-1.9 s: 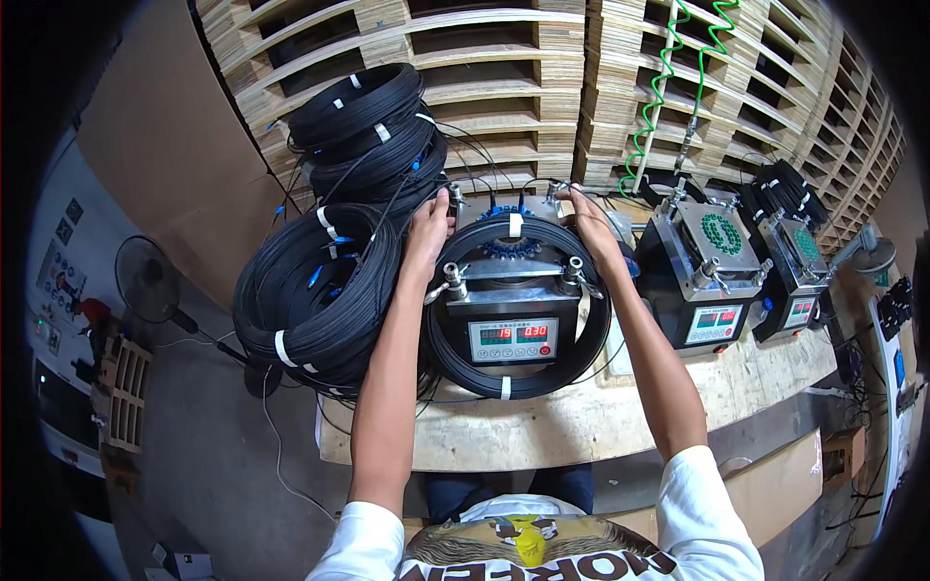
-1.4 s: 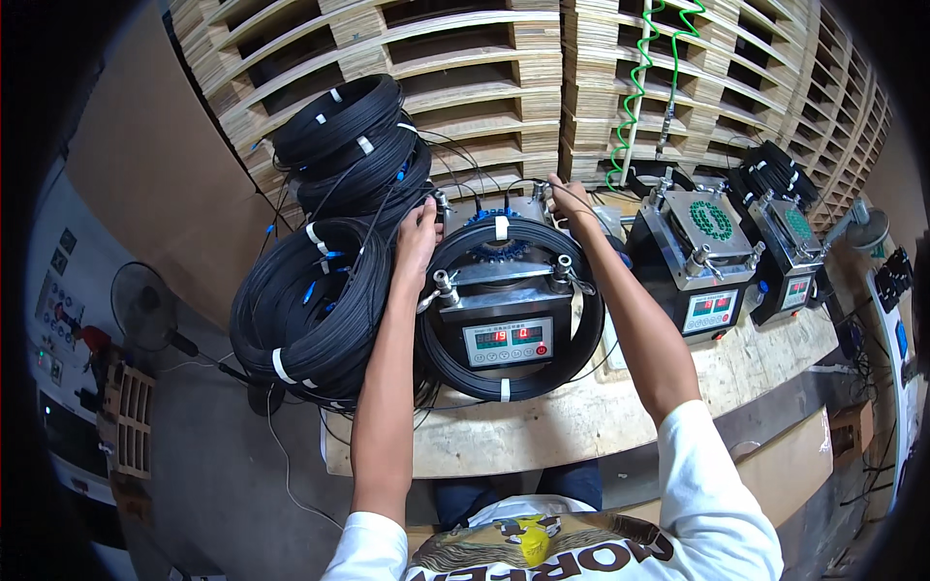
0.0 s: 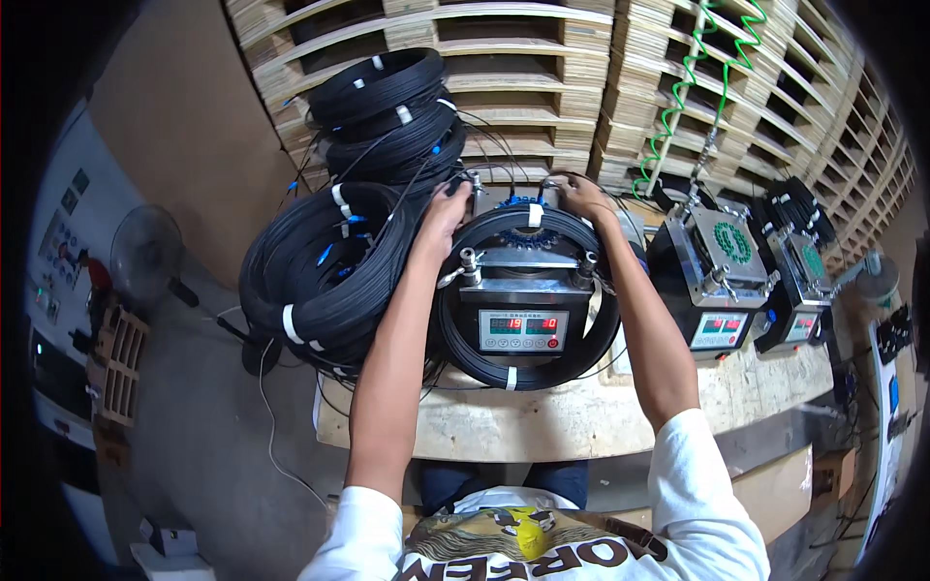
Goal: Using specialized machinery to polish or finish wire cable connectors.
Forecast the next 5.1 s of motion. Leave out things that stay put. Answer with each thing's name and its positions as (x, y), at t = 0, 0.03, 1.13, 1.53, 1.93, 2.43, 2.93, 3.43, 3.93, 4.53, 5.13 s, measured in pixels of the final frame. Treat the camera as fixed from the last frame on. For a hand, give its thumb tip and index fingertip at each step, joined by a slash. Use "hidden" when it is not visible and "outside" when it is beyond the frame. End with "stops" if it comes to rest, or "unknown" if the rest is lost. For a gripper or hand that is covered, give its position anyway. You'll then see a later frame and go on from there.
left hand: (478, 178)/(460, 180) (484, 176)/(467, 178) (463, 165)/(466, 171) (471, 150)/(510, 174) (486, 164)/(486, 166) (463, 280)/(453, 267) (453, 273)/(448, 273) (490, 280)/(483, 283) (511, 262)/(501, 265) (499, 275)/(468, 234) (499, 281)/(473, 227)
right hand: (563, 181)/(560, 171) (569, 183)/(567, 168) (582, 198)/(579, 179) (584, 200)/(581, 180) (582, 194)/(578, 176) (609, 240)/(604, 226) (615, 267)/(618, 241) (612, 271)/(620, 247) (608, 281)/(618, 286) (604, 291)/(614, 289) (551, 222)/(560, 221)

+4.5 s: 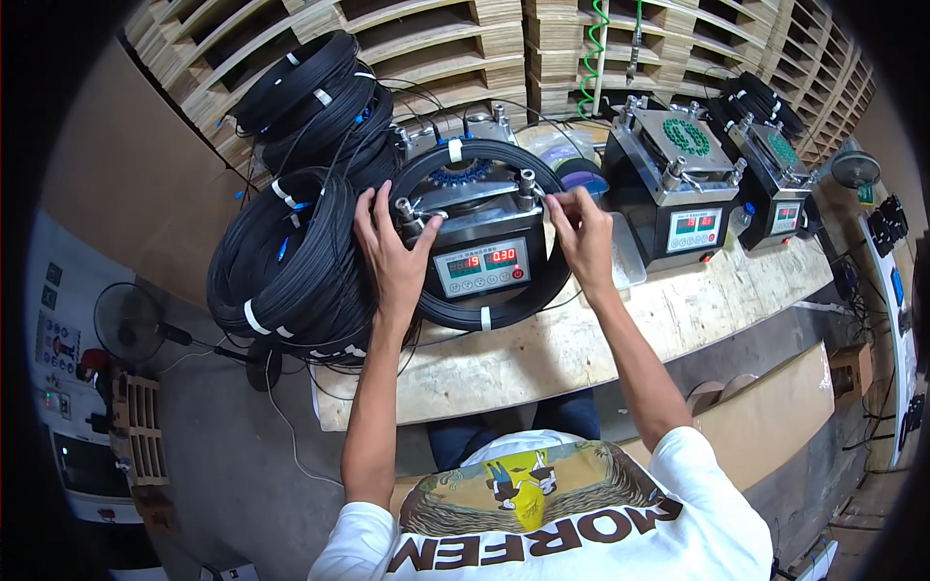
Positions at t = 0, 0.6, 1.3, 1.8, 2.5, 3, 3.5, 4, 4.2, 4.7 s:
left hand: (436, 219)/(395, 189) (439, 225)/(399, 181) (425, 205)/(409, 176) (445, 155)/(433, 142) (441, 135)/(437, 129) (428, 135)/(420, 121) (450, 145)/(448, 136) (463, 113)/(461, 113) (466, 125)/(463, 128) (443, 117)/(449, 127)
right hand: (549, 208)/(560, 204) (474, 153)/(483, 150) (476, 142)/(484, 139) (481, 139)/(487, 134) (477, 142)/(475, 135) (485, 124)/(481, 111) (488, 141)/(484, 129) (476, 123)/(461, 87) (465, 135)/(453, 102) (475, 119)/(476, 105)

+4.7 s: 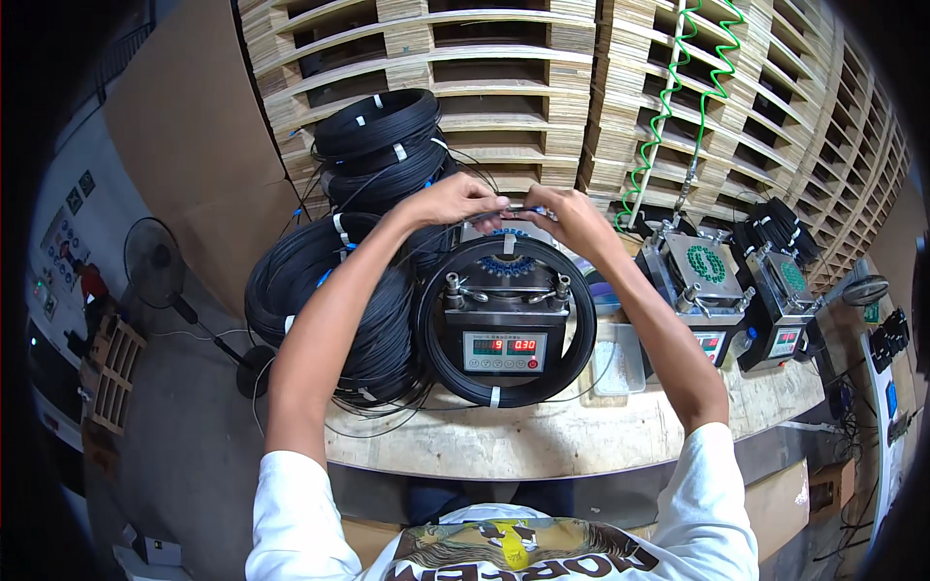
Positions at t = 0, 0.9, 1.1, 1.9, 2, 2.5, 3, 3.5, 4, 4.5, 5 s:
black cable coil with blue connectors: (504, 320) (505, 319) (501, 319) (505, 318) (508, 319) (524, 292) (505, 434) (499, 467) (496, 459) stops
left hand: (510, 208)/(512, 217) (443, 241)/(465, 234) (444, 238)/(458, 233) (479, 245)/(472, 242) (485, 246)/(473, 239) (502, 212)/(480, 196) (485, 357)/(468, 346) (481, 409)/(466, 398) (483, 395)/(452, 391) (468, 400)/(457, 385) (485, 249)/(464, 241)
right hand: (536, 217)/(540, 205) (587, 257)/(563, 242) (575, 251)/(564, 243) (547, 263)/(557, 239) (550, 263)/(559, 242) (561, 227)/(576, 219) (541, 363)/(564, 359) (525, 412)/(546, 410) (526, 399)/(550, 404) (557, 399)/(564, 394) (550, 229)/(562, 245)

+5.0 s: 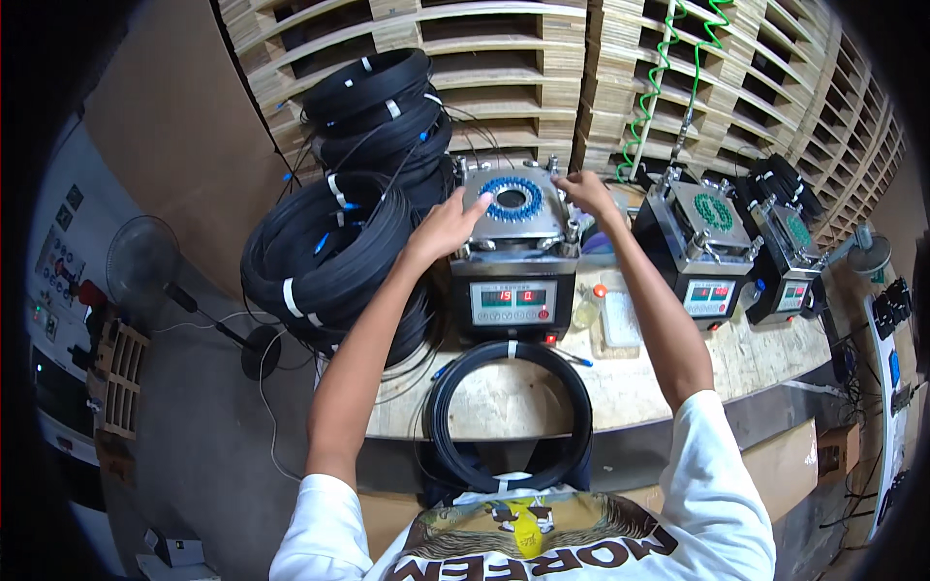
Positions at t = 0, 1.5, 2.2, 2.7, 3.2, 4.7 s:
square metal polishing fixture plate: (511, 202) (455, 149) (458, 148) (442, 148) (419, 157) (459, 149)
metal spray gun with green hose: (673, 166) (673, 166) (673, 166) (673, 166) (673, 155) (530, 201)
left hand: (485, 197)/(461, 192) (447, 187)/(429, 181) (451, 191)/(435, 186) (430, 192)/(418, 183) (419, 198)/(405, 186) (455, 193)/(447, 190)
right hand: (550, 177)/(563, 193) (499, 101)/(485, 113) (502, 116)/(487, 115) (654, 118)/(647, 117) (677, 146)/(686, 137) (525, 192)/(528, 183)

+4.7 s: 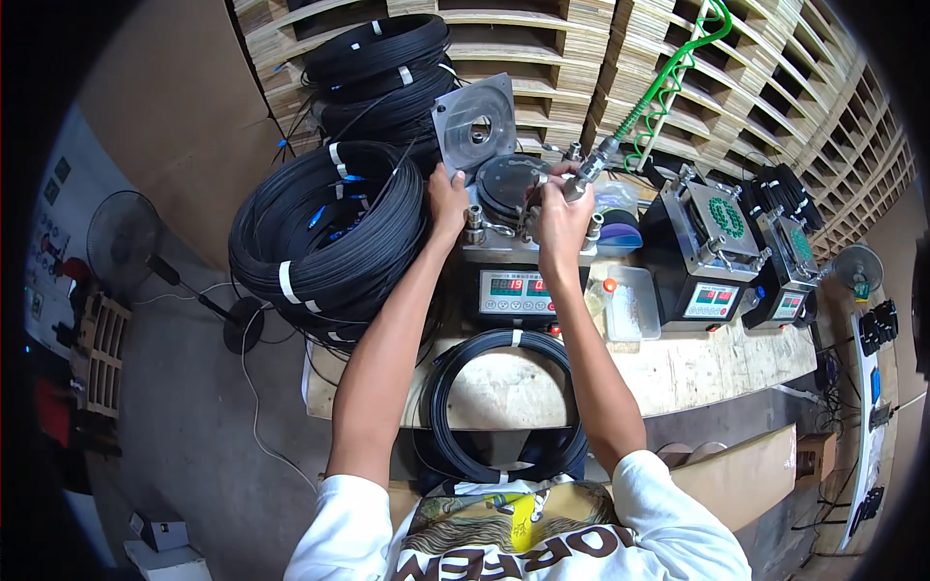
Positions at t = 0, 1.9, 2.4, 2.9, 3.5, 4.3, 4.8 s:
metal spray gun with green hose: (561, 192) (559, 125) (576, 126) (652, 178) (657, 213) (570, 205) (612, 178)
left hand: (466, 171)/(457, 167) (471, 172)/(462, 170) (468, 171)/(459, 168) (532, 177)/(532, 147) (543, 209)/(566, 201) (490, 163)/(487, 136) (491, 166)/(489, 140)
right hand: (551, 179)/(555, 171) (553, 111)/(554, 107) (578, 113)/(576, 110) (652, 156)/(650, 149) (647, 192)/(641, 183) (559, 187)/(557, 185) (600, 164)/(599, 163)

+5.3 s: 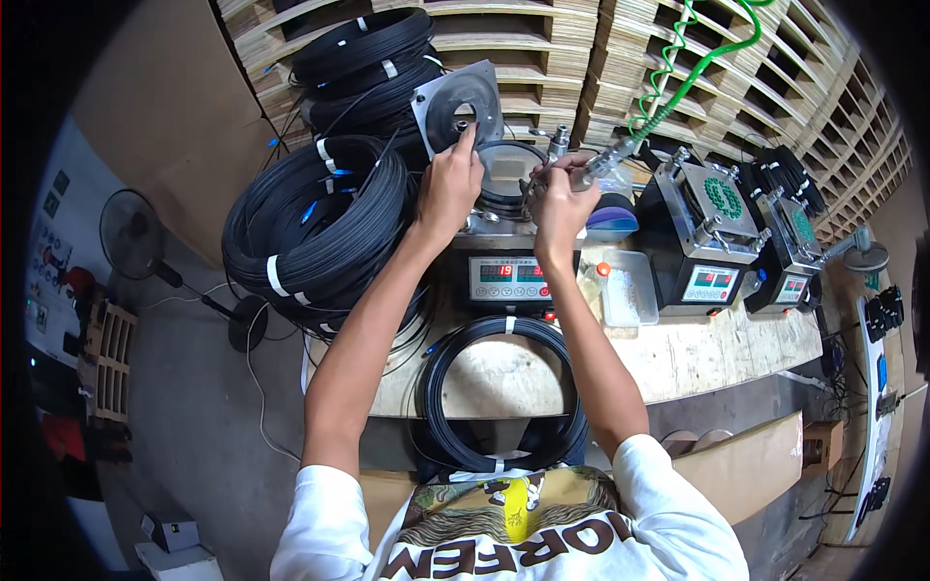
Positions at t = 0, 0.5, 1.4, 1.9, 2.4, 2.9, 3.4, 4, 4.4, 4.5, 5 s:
square metal polishing fixture plate: (459, 110) (456, 110) (460, 113) (460, 113) (461, 111) (439, 115) (442, 116) (444, 106) (456, 110) (453, 111) (464, 113)
metal spray gun with green hose: (555, 184) (608, 183) (629, 165) (631, 169) (699, 121) (692, 125) (691, 144) (691, 135) stops
small bottle with orange cap: (591, 283) (591, 283) (591, 283) (591, 283) (591, 283) (591, 283) (591, 283) (591, 283) (632, 209) (607, 175) (529, 171)
left hand: (479, 152)/(476, 124) (480, 153)/(479, 125) (500, 193)/(516, 172) (505, 188)/(514, 172) (448, 156)/(424, 132) (428, 163)/(405, 160) (439, 157)/(435, 151) (444, 154)/(440, 146) (446, 157)/(441, 154) (447, 156)/(441, 153) (452, 154)/(442, 146)
right hand: (560, 165)/(561, 165) (612, 165)/(609, 165) (631, 143)/(636, 135) (634, 143)/(633, 134) (688, 99)/(700, 114) (694, 116)/(696, 113) (699, 127)/(703, 128) (592, 291)/(610, 262) (615, 225)/(637, 202) (603, 198)/(617, 163) (555, 176)/(539, 151)

